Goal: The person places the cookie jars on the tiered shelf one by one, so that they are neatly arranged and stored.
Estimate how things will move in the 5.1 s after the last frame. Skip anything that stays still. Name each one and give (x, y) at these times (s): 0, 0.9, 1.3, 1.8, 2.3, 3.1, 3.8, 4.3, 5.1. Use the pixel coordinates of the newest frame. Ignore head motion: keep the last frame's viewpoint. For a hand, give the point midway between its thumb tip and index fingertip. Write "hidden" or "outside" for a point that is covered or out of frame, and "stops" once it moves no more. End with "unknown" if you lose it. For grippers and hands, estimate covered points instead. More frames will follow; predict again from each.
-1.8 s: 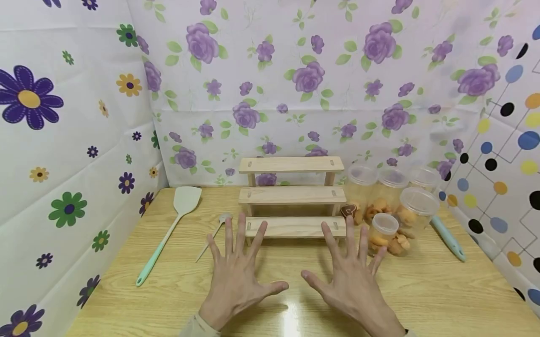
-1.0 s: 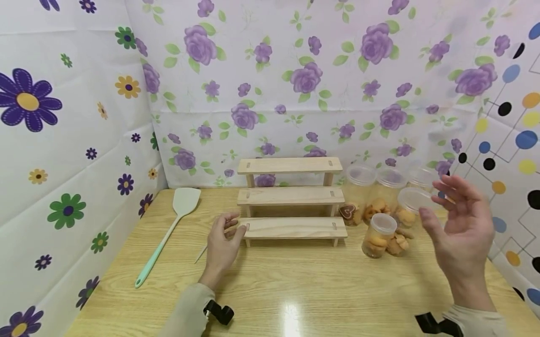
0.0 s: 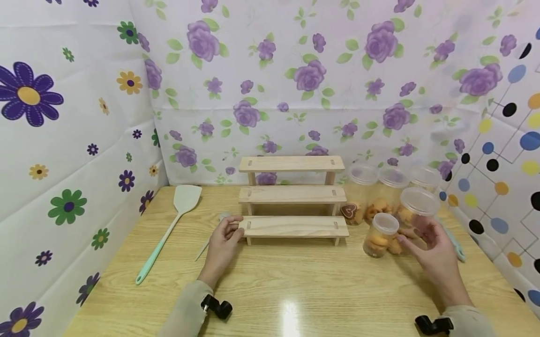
tall clear jar of small cookies: (410, 222) (428, 207) (441, 183) (394, 151) (335, 133) (279, 123) (260, 128) (258, 132) (258, 132)
right hand: (400, 226) (415, 216) (423, 190) (378, 161) (327, 143) (273, 131) (258, 135) (258, 140) (274, 128)

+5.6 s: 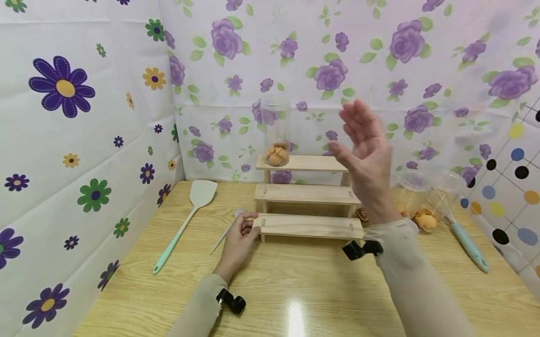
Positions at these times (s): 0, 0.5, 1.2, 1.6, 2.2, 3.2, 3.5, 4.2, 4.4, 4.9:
small clear cookie jar: (401, 236) (401, 236) (401, 236) (401, 236) (399, 240) (399, 237) (396, 227) (376, 184) (362, 171) (336, 147)
right hand: (338, 123) (403, 147) (415, 212) (399, 229) (391, 236) (389, 236) (386, 226) (364, 188) (351, 177) (327, 149)

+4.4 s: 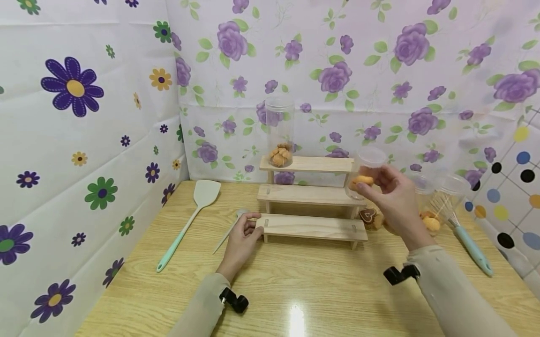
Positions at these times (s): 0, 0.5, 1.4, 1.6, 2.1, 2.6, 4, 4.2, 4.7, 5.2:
small clear cookie jar: (365, 172) (340, 148) (311, 147) stops
right hand: (354, 178) (331, 151) (305, 146) (304, 146) (310, 142) (335, 138) (412, 173) (438, 172) (458, 185) (445, 196)

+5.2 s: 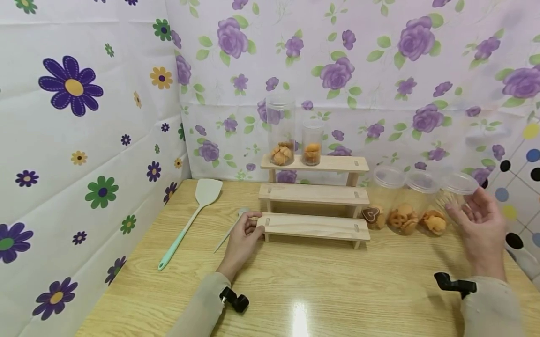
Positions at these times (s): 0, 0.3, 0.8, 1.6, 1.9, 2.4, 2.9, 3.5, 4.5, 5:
tall clear jar of large cookies: (447, 203) (447, 203) (446, 202) (491, 178) (503, 165) (458, 156) (408, 152) (361, 129) (346, 132) (345, 132)
right hand: (451, 196) (435, 205) (432, 209) (470, 190) (480, 177) (437, 171) (393, 170) (351, 140) (341, 141) (348, 135)

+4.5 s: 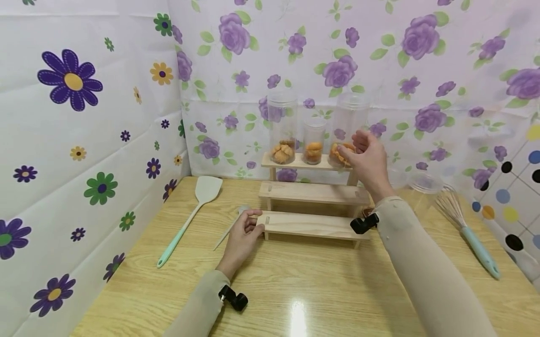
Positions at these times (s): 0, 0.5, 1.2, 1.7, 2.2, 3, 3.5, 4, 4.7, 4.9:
right hand: (342, 140) (350, 134) (417, 146) (448, 171) (439, 184) (410, 203) (407, 207) (404, 209) (404, 208) (408, 205)

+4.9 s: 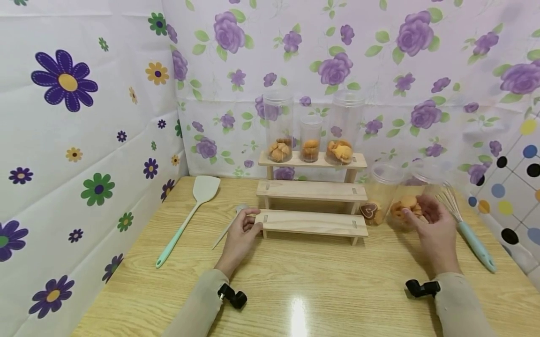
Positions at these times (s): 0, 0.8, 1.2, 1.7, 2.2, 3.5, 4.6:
clear jar of pretzel-shaped cookies: (416, 195) (455, 159) (425, 155) (369, 161) (312, 155) (276, 163) (276, 161)
right hand: (404, 201) (435, 175) (408, 173) (359, 175) (307, 169) (273, 170) (308, 175)

